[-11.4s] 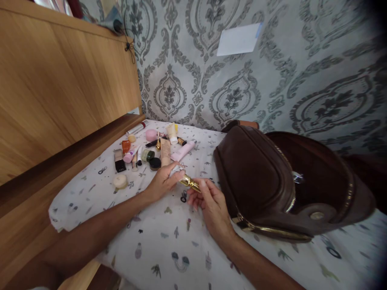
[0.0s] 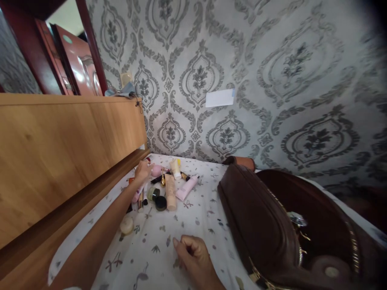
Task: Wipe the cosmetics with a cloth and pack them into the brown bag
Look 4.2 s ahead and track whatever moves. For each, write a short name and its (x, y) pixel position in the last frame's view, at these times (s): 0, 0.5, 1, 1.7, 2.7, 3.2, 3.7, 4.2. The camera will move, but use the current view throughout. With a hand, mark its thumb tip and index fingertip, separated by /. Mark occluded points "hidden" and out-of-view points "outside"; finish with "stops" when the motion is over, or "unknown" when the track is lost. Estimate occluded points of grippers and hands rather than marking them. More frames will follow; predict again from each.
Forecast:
white wiping cloth: hidden hidden (159, 199) (212, 240) (189, 229) (198, 234) (192, 232) (181, 248)
round pink jar: (156, 170) (158, 169) (169, 182) (199, 242) (191, 235) (195, 242) (190, 240) (194, 239)
left hand: (154, 164)/(152, 163) (161, 170)/(156, 169) (173, 187)/(173, 185) (203, 238)/(215, 226) (191, 235)/(199, 221) (193, 244)/(207, 229) (192, 225)/(198, 222) (189, 227)/(187, 225)
right hand: (173, 236)/(185, 261) (173, 236)/(186, 261) (194, 214)/(182, 211) (207, 226)/(203, 225) (205, 227)/(193, 228) (209, 236)/(197, 231) (191, 253)/(203, 221) (191, 254)/(201, 229)

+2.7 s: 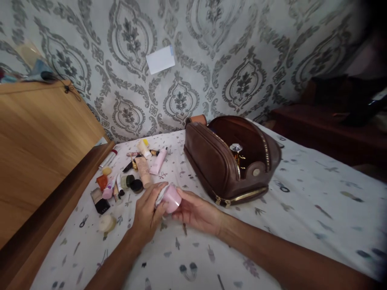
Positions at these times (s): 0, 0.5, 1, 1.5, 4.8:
white wiping cloth: (161, 196) (169, 196) (165, 196) (160, 214) hidden
left hand: (165, 199)/(168, 185) (167, 205)/(175, 187) (162, 191)/(169, 186) (162, 194)/(163, 193) unknown
right hand: (175, 187)/(167, 193) (177, 192)/(169, 194) (169, 214)/(172, 183) (167, 214)/(172, 190) (222, 151)/(214, 147)

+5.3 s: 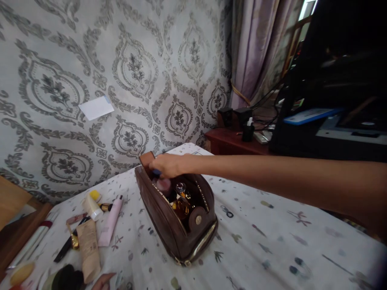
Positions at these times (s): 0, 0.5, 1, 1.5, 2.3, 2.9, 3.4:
white wiping cloth: hidden hidden outside (78, 270) (82, 270) (84, 270) outside
small yellow jar: (94, 195) (94, 195) (94, 195) (94, 195) (96, 194) (95, 244) hidden
right hand: (161, 177)/(157, 176) (151, 187)/(174, 198) outside outside outside (104, 275)/(102, 270) outside/(114, 273)

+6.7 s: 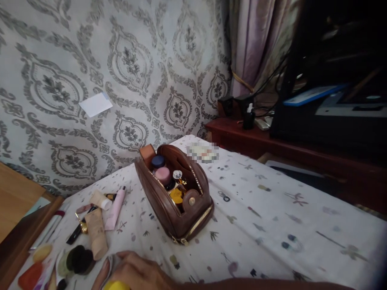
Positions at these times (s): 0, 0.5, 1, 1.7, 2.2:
white wiping cloth: hidden hidden outside (109, 286) (118, 285)
small yellow jar: (117, 287) (115, 289) outside (132, 284) (132, 275)
right hand: outside/(102, 285) outside/(109, 276) outside/(108, 288) outside/(126, 274) outside/(133, 261)

